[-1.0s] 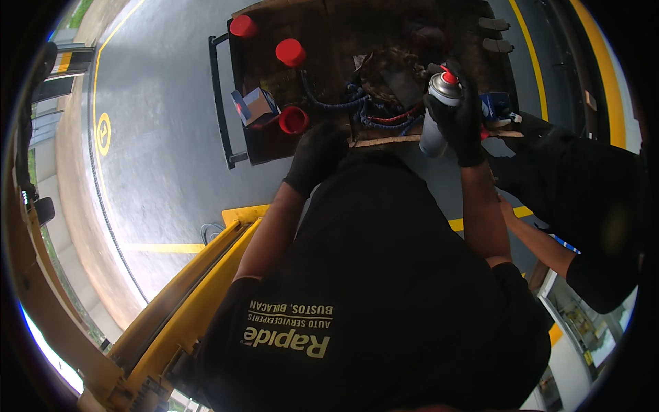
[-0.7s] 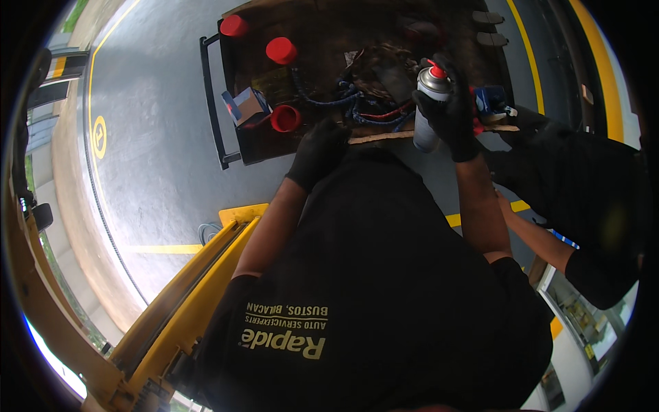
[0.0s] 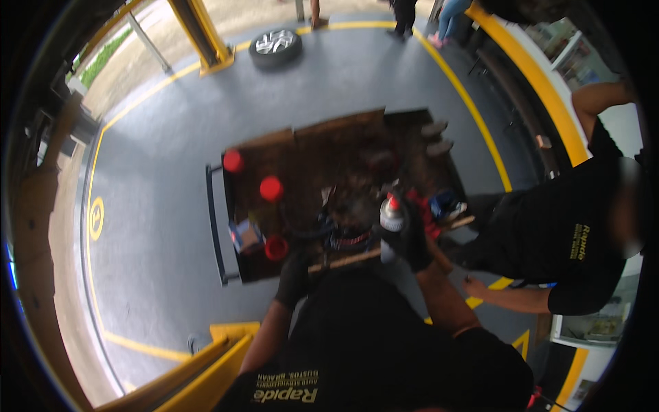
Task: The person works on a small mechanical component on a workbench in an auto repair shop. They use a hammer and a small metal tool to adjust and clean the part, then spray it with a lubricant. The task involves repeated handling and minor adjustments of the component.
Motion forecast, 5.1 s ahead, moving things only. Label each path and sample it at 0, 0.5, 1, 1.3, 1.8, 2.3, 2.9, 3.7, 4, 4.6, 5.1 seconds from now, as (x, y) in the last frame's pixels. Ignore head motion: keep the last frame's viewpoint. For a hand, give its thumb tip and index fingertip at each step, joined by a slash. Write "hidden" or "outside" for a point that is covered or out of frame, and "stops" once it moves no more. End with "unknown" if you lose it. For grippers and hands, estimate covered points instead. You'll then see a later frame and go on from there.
silver aerosol spray can with red nozzle: (390, 229) (398, 230) (393, 226) (393, 211) (400, 21) (405, 22) (398, 21) (362, 23) (318, 122) (293, 143) (304, 154)
left hand: (325, 269)/(319, 253) (327, 251)/(321, 243) (395, 212)/(389, 163) (410, 185)/(396, 141) outside outside outside (405, 0)/outside (342, 105)/(326, 58) (332, 146)/(347, 138) (317, 146)/(297, 119)
right hand: (378, 226)/(394, 191) (389, 222)/(406, 191) (414, 204)/(394, 183) (415, 180)/(405, 173) (426, 257)/(433, 252) (422, 289)/(429, 283) (416, 292)/(423, 286) (415, 295)/(423, 289) (415, 307)/(421, 303) (409, 298)/(409, 296) (406, 318)/(407, 324)

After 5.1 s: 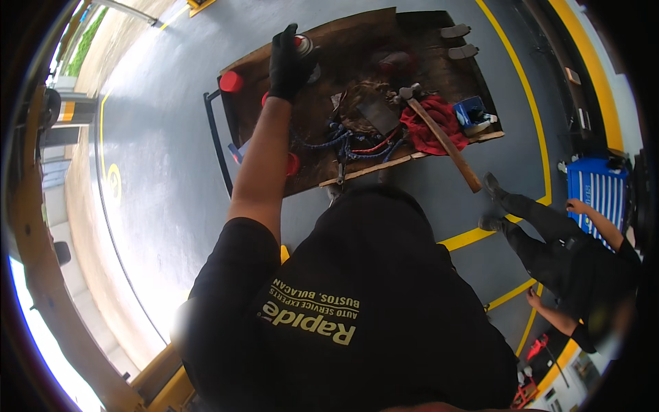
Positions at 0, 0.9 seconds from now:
left hand: (320, 50)/(293, 25) (333, 168)/(330, 161)
right hand: (429, 239)/(430, 246) (422, 123)/(423, 110)

